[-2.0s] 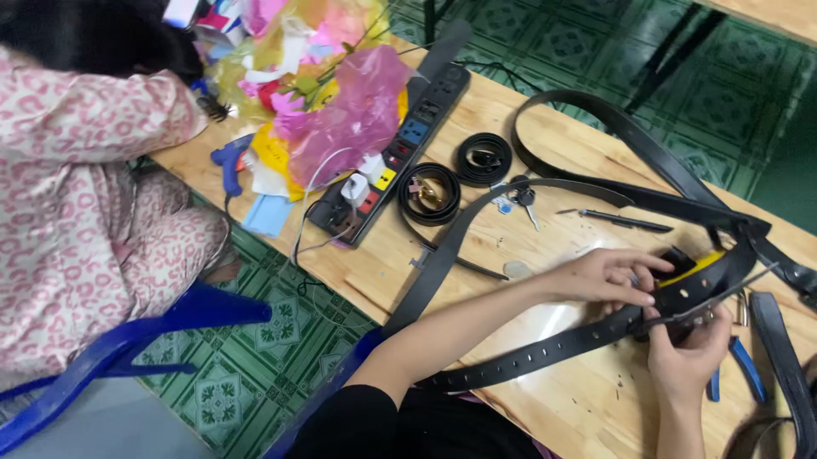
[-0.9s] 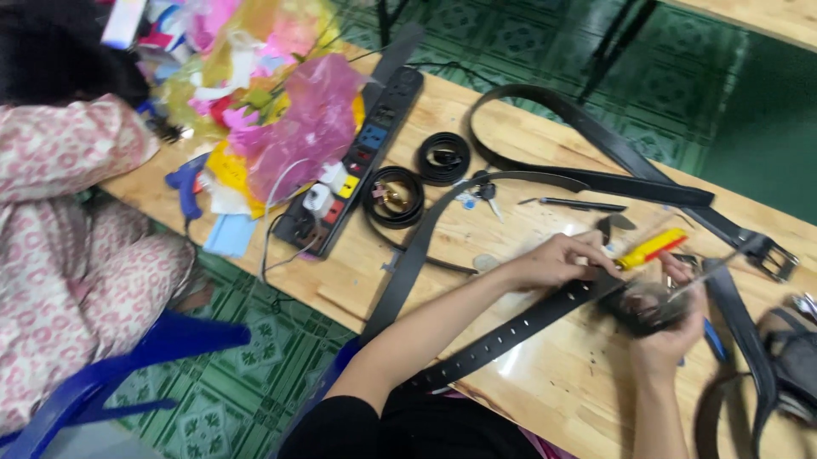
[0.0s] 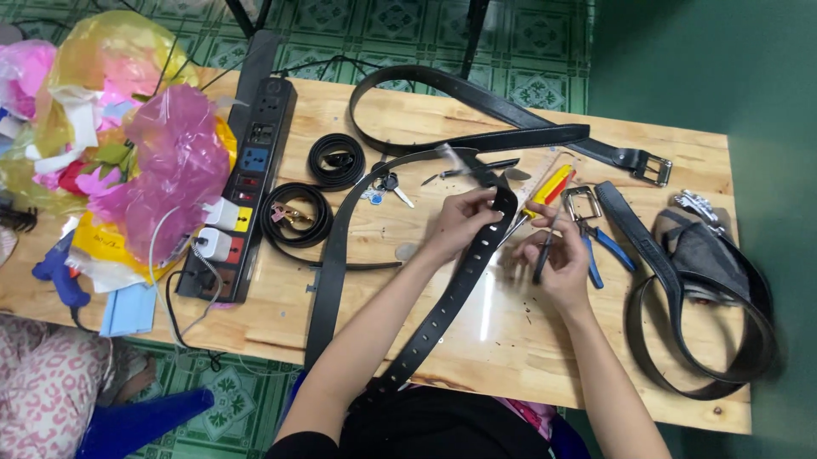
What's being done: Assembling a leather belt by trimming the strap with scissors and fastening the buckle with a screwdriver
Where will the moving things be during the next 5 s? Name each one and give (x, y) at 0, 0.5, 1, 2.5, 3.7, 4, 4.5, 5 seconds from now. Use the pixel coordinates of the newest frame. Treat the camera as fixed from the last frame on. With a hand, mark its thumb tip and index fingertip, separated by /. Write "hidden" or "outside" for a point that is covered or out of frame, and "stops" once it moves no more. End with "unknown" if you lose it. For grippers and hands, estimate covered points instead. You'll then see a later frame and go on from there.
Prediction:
black perforated belt with buckle: (453, 300) (471, 285) (469, 281) (455, 273) stops
black-handled scissors: (549, 237) (544, 237) (549, 239) (528, 237) (525, 236) (523, 237) (527, 231) (549, 226)
left hand: (504, 217)/(502, 197) (515, 221)/(518, 202) (516, 213)/(515, 194) (488, 195)/(490, 177) (477, 185)/(485, 171) (475, 185)/(484, 179) (474, 185)/(483, 173) (476, 186)/(484, 169)
right hand: (524, 246)/(533, 224) (517, 252)/(529, 216) (527, 248)/(534, 215) (515, 271)/(512, 245) (518, 271)/(520, 258) (525, 274)/(522, 259) (517, 264)/(521, 242) (523, 239)/(536, 220)

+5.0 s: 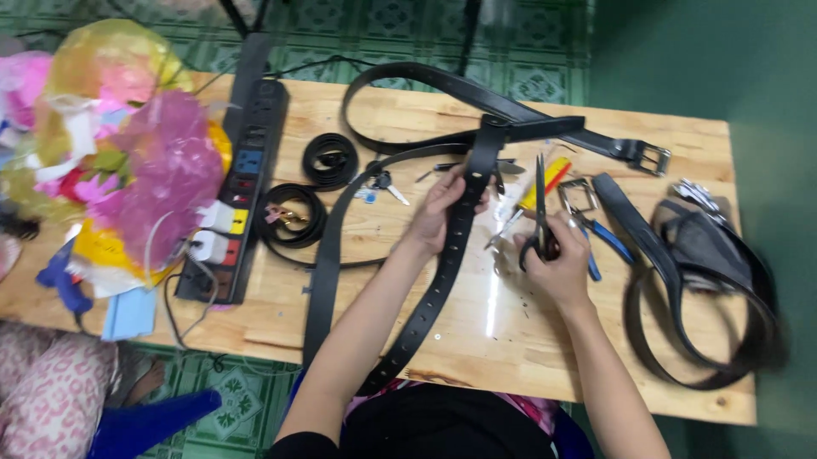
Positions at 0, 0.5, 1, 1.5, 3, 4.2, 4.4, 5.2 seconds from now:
black perforated belt with buckle: (446, 273) (454, 266) (453, 283) (471, 316) (450, 303) stops
black-handled scissors: (540, 219) (553, 214) (622, 219) (535, 241) (575, 212) (587, 189) stops
left hand: (465, 182)/(473, 163) (477, 195)/(486, 173) (513, 243)/(516, 240) (516, 242)/(522, 215) (494, 194)/(511, 184) (523, 222)/(522, 207) (530, 226)/(528, 213) (523, 219)/(520, 216)
right hand: (514, 233)/(526, 213) (523, 227)/(535, 209) (573, 225)/(585, 215) (501, 256)/(514, 245) (560, 234)/(572, 213) (551, 220)/(561, 198) (561, 217)/(576, 193) (545, 224)/(569, 199)

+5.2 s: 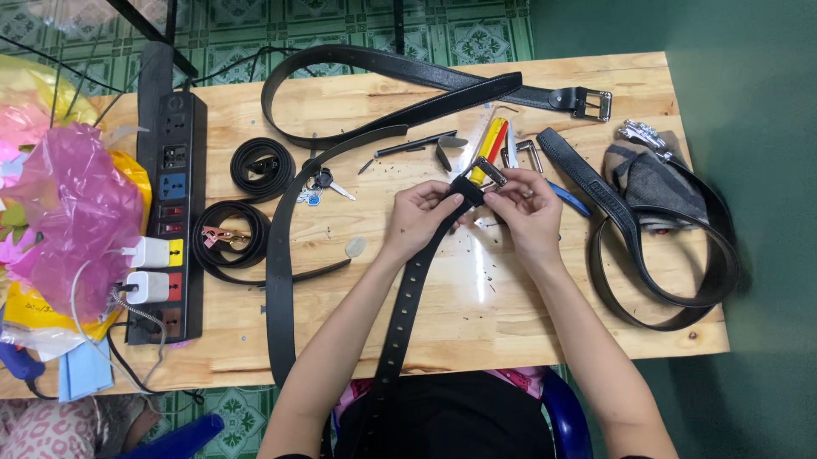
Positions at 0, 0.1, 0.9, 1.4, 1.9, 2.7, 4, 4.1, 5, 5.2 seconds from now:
left hand: (464, 198)/(461, 195) (462, 198)/(462, 194) (462, 201)/(460, 195) (474, 213)/(475, 205) (468, 224)/(471, 216) (469, 219)/(472, 211) (465, 202)/(463, 201) (436, 173)/(441, 181) (437, 187)/(442, 182) (437, 186)/(440, 182)
right hand: (488, 198)/(508, 168) (485, 199)/(505, 172) (478, 209)/(495, 192) (483, 199)/(490, 183) (476, 210)/(477, 202) (481, 196)/(482, 194) (519, 178)/(511, 169) (522, 175)/(519, 168) (451, 207)/(463, 209) (470, 202)/(469, 193)

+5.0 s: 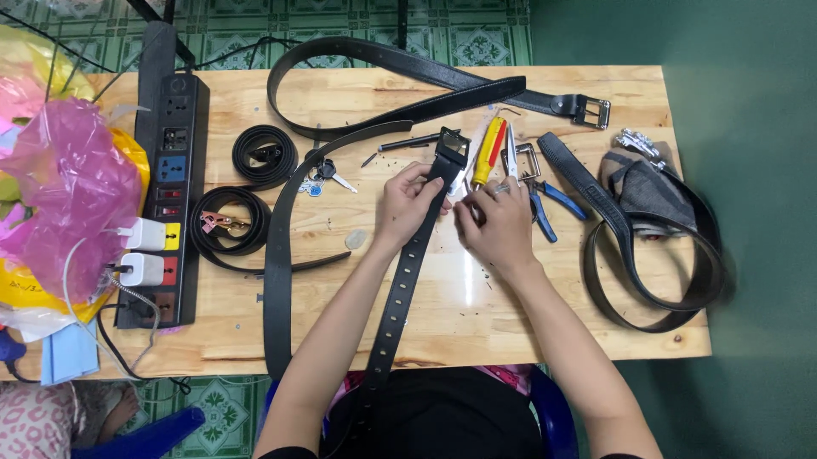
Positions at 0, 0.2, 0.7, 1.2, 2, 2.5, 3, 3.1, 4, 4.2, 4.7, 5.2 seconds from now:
black perforated belt with buckle: (402, 286) (402, 290) (403, 296) (429, 300) (441, 296) stops
plain black leather strap: (278, 227) (278, 227) (278, 227) (278, 227) (283, 221) (330, 223) (327, 211) (326, 207) (276, 227) (269, 225) (273, 230) (299, 217)
small black leather tab: (452, 147) (452, 147) (452, 147) (452, 147) (452, 147) (452, 147) (452, 147) (452, 147) (452, 147) (452, 147) (469, 154) (503, 157)
left hand: (443, 182)/(449, 177) (443, 181)/(447, 177) (454, 189)/(446, 157) (464, 198)/(470, 178) (395, 154)/(404, 148) (463, 216)/(472, 210) (468, 201)/(467, 170) (462, 196)/(464, 215) (397, 157)/(413, 162) (393, 155)/(402, 155) (413, 158)/(417, 149) (432, 171)/(434, 153)
right hand: (456, 202)/(467, 205) (474, 198)/(474, 190) (484, 202)/(479, 195) (523, 180)/(525, 161) (474, 202)/(474, 184) (500, 193)/(506, 165) (483, 201)/(490, 181) (478, 202)/(483, 177) (503, 192)/(484, 188) (467, 184)/(458, 178) (471, 159)/(467, 128) (500, 168)/(511, 163)

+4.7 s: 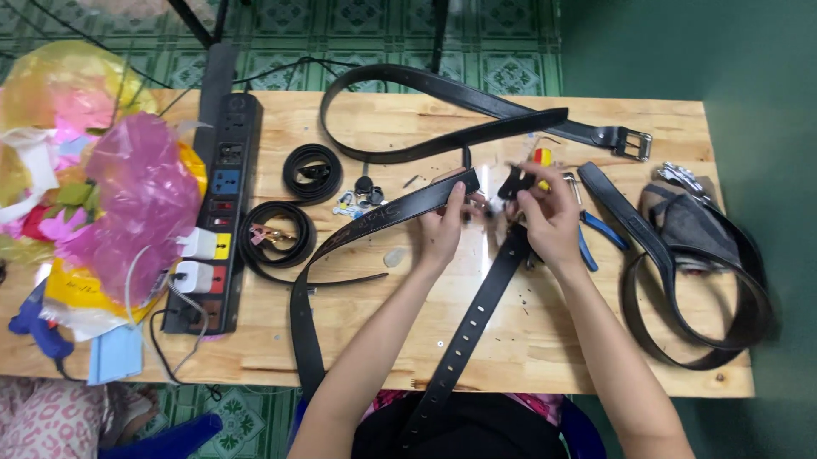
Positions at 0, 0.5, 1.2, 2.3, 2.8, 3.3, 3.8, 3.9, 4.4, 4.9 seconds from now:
plain black leather strap: (325, 247) (358, 236) (359, 234) (348, 242) (379, 260) (394, 271) (379, 245) (378, 242) (366, 235) (359, 248)
silver metal buckle: (569, 186) (569, 186) (569, 186) (569, 186) (569, 186) (575, 188) (565, 180) (534, 193) (496, 186) (489, 180)
small black leather tab: (516, 182) (547, 187) (593, 204) (609, 207) (606, 209) (595, 210) (594, 217) (580, 222) (535, 226) (522, 209)
left hand: (463, 185)/(466, 176) (484, 199)/(486, 181) (471, 190)/(470, 177) (466, 184)/(462, 171) (507, 233)/(522, 232) (522, 233)/(535, 239) (522, 223)/(522, 209) (522, 223)/(521, 208) (493, 204)/(496, 198) (493, 197)/(491, 205)
right hand: (524, 190)/(523, 161) (551, 199)/(563, 195) (592, 195)/(595, 189) (602, 213)/(613, 176) (609, 203)/(599, 192) (591, 200)/(595, 188) (582, 188)/(596, 183) (550, 201)/(564, 197) (560, 231)/(553, 199) (545, 217)/(556, 206)

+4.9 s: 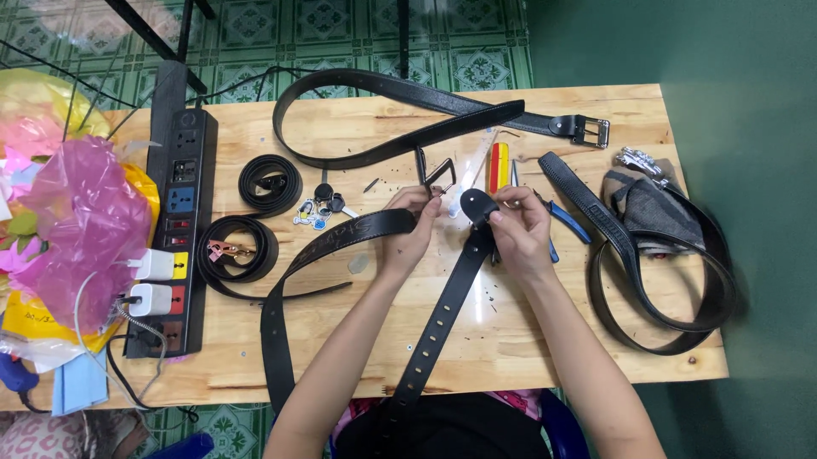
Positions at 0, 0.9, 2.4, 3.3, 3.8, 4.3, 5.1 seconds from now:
silver metal buckle: (440, 179) (432, 177) (426, 189) (430, 191) (441, 182) (448, 186) (451, 188)
small black leather tab: (479, 205) (479, 204) (473, 206) (457, 205) (451, 210) stops
left hand: (439, 197)/(438, 204) (428, 190)/(431, 202) (452, 206)/(439, 197) (454, 214)/(440, 209) (434, 200)/(435, 179) (432, 202)/(433, 186) (439, 201)/(439, 186)
right hand: (493, 212)/(503, 200) (493, 206)/(499, 196) (484, 209)/(499, 211) (468, 218)/(480, 214) (463, 217)/(467, 201) (461, 217)/(461, 197) (467, 219)/(460, 202)

